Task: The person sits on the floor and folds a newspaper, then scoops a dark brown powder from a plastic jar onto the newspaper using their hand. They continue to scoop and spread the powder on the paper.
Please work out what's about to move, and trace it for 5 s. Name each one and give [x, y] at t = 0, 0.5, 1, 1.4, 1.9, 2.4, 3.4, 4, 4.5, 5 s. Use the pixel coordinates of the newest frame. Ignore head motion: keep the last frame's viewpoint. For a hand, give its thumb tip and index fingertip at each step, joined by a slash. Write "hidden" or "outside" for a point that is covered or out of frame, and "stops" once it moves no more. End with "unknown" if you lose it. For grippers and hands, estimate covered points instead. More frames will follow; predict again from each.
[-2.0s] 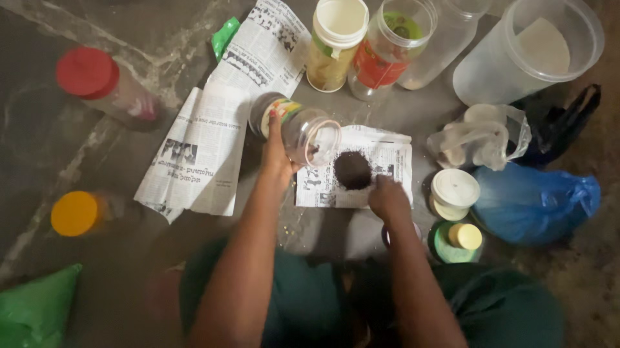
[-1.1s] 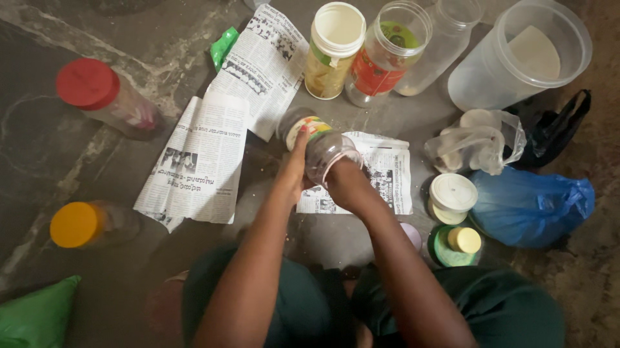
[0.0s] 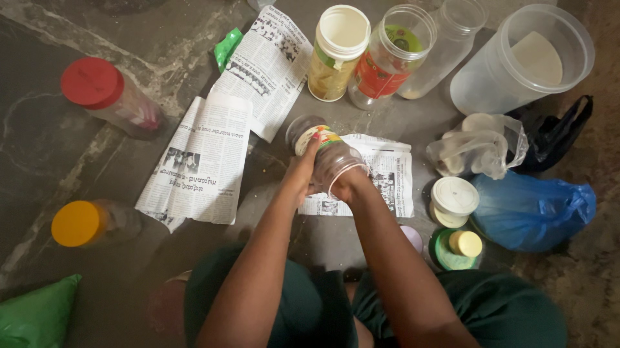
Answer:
clear plastic jar with colorful label: [325, 157] [321, 152] [316, 149] [311, 147] [305, 142] [304, 141] [306, 142] [306, 142] [307, 142] [311, 145]
small white plastic spoon: hidden hidden hidden hidden [344, 167] [372, 178] [369, 172] [385, 163] [373, 165] hidden
left hand: [316, 137]/[318, 153] [311, 134]/[317, 149] [306, 131]/[317, 146] [297, 130]/[313, 142] [291, 128]/[302, 142] [286, 127]/[302, 138] [288, 127]/[302, 140] [289, 126]/[302, 139] [289, 126]/[303, 140] [296, 128]/[306, 142]
right hand: [323, 144]/[308, 150] [325, 144]/[313, 144] [330, 165]/[320, 148] [333, 167]/[317, 150] [352, 181]/[335, 155] [379, 188]/[366, 169] [379, 178]/[367, 167] [377, 164]/[380, 161] [373, 167]/[373, 159] [361, 160]/[350, 152]

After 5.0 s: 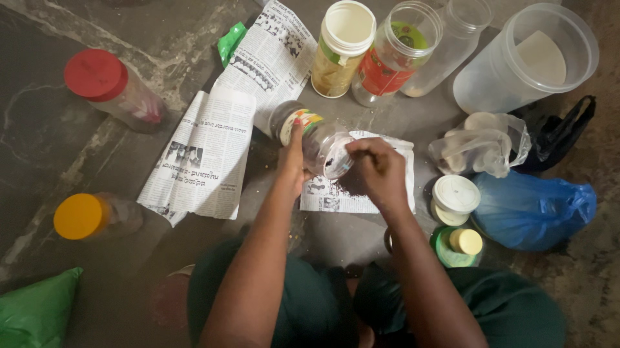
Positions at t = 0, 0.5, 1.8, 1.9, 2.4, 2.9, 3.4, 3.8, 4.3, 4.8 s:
clear plastic jar with colorful label: [312, 139] [316, 137] [327, 146] [327, 147] [316, 136] [306, 133] stops
small white plastic spoon: hidden hidden hidden hidden hidden [349, 156] [391, 177] [394, 169] [401, 159] [400, 156]
left hand: [297, 122]/[307, 137] [292, 119]/[319, 130] [315, 128]/[325, 144] [315, 127]/[326, 142] [299, 121]/[318, 133] [286, 118]/[303, 130] stops
right hand: [363, 155]/[352, 146] [343, 159]/[336, 138] [309, 157]/[306, 150] [317, 145]/[311, 143] [330, 161]/[318, 141] [356, 174]/[342, 141] [393, 189]/[382, 166] [394, 181]/[389, 159] [395, 162]/[394, 152] [396, 160]/[399, 152]

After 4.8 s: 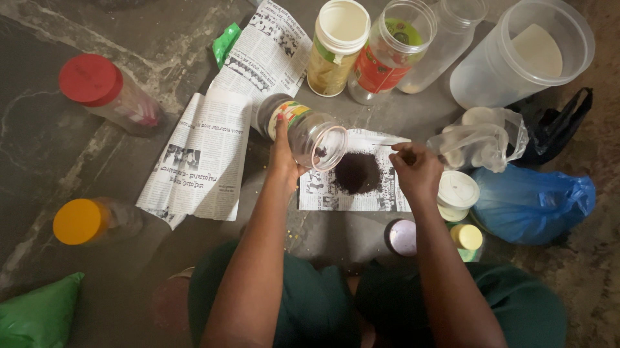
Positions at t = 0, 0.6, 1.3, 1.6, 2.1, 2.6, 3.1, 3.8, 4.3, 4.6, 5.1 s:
clear plastic jar with colorful label: [302, 130] [304, 131] [318, 140] [320, 141] [312, 135] [303, 130] stops
small white plastic spoon: [397, 152] hidden hidden hidden hidden [335, 150] [368, 165] [357, 169] [384, 148] [394, 152] [382, 152]
left hand: [279, 115]/[299, 127] [281, 116]/[303, 127] [301, 122]/[319, 136] [301, 123]/[319, 139] [292, 117]/[316, 130] [277, 115]/[304, 127] [273, 114]/[299, 123] stops
right hand: [393, 156]/[396, 148] [366, 174]/[355, 152] [309, 153]/[309, 145] [311, 137]/[303, 136] [326, 156]/[314, 134] [346, 170]/[328, 136] [372, 183]/[361, 155] [362, 181]/[352, 159] [379, 148]/[383, 145] [386, 146]/[388, 139] [379, 151]/[373, 144]

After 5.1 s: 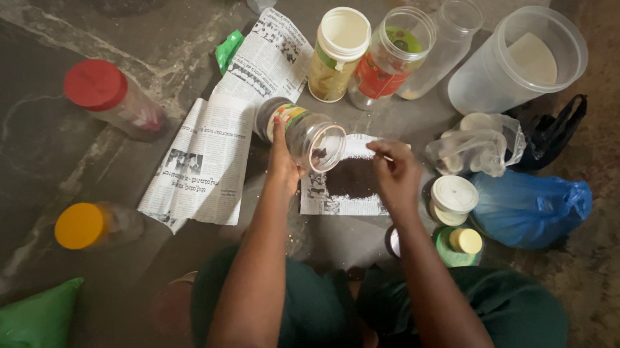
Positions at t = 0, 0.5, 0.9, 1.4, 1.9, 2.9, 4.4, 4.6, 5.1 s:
clear plastic jar with colorful label: [300, 133] [315, 137] [325, 147] [311, 141] [305, 139] [299, 136] [301, 134] [302, 134] [308, 129]
left hand: [276, 120]/[297, 127] [297, 122]/[317, 131] [307, 125]/[327, 140] [294, 123]/[312, 137] [286, 121]/[308, 134] [277, 120]/[295, 133] [278, 119]/[299, 130] [275, 119]/[299, 129] [273, 115]/[304, 116]
right hand: [379, 155]/[372, 147] [321, 172]/[309, 159] [313, 156]/[319, 148] [310, 137]/[302, 134] [325, 164]/[309, 142] [371, 188]/[357, 162] [376, 160]/[377, 154] [376, 156]/[374, 148] [373, 163]/[369, 156]

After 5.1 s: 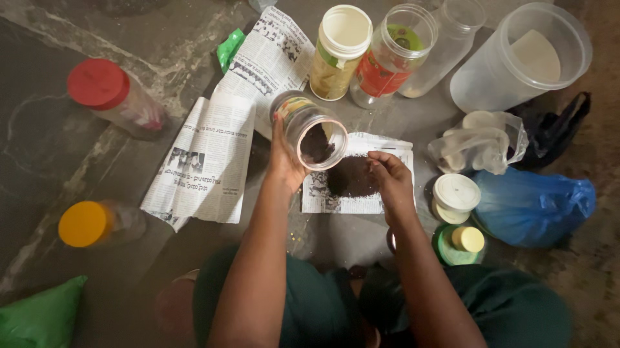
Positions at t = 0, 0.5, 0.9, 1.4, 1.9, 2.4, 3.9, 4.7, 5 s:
clear plastic jar with colorful label: [308, 130] [306, 127] [316, 130] [342, 135] [355, 135] [352, 135] [320, 118] [318, 129] [314, 129]
small white plastic spoon: [371, 159] [364, 155] [368, 145] [375, 147] [386, 140] [383, 139] hidden hidden [352, 142]
left hand: [274, 115]/[305, 117] [269, 114]/[301, 115] [280, 113]/[309, 119] [306, 130]/[280, 110] [354, 170]/[328, 83] [363, 166]/[331, 87] [317, 146]/[338, 101] [325, 155]/[327, 104] [331, 158]/[323, 104]
right hand: [373, 163]/[370, 156] [372, 155]/[366, 148] [359, 155]/[369, 133] [372, 148]/[376, 110] [378, 142]/[380, 108] [372, 142]/[373, 109] [316, 141]/[300, 121] [332, 146]/[321, 124] [358, 156]/[343, 128]

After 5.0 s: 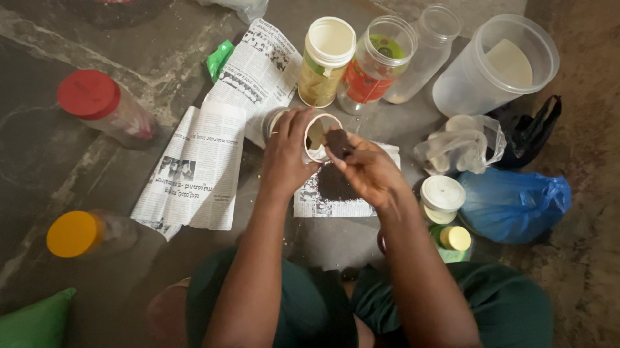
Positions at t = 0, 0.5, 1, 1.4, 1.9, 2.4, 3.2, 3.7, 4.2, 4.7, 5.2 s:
clear plastic jar with colorful label: [303, 133] [301, 133] [302, 132] [302, 132] [302, 133] [306, 131] [315, 136] [317, 139] [315, 139] [313, 141] [307, 135]
small white plastic spoon: [340, 145] [366, 168] [370, 170] [368, 169] [373, 168] [378, 158] hidden hidden hidden hidden [333, 146]
left hand: [321, 162]/[311, 109] [320, 160]/[309, 107] [321, 162]/[310, 107] [321, 162]/[310, 107] [322, 162]/[310, 106] [324, 161]/[313, 106] [315, 163]/[330, 115] [320, 169]/[336, 120] [324, 172]/[336, 121] [325, 169]/[332, 122] [322, 167]/[319, 113]
right hand: [347, 159]/[332, 132] [371, 181]/[360, 159] [368, 174]/[363, 159] [367, 169]/[364, 159] [361, 163]/[366, 163] [371, 150]/[371, 146] [326, 171]/[310, 145] [309, 160]/[298, 139] [303, 156]/[297, 141] [321, 151]/[308, 131] [342, 161]/[325, 137]

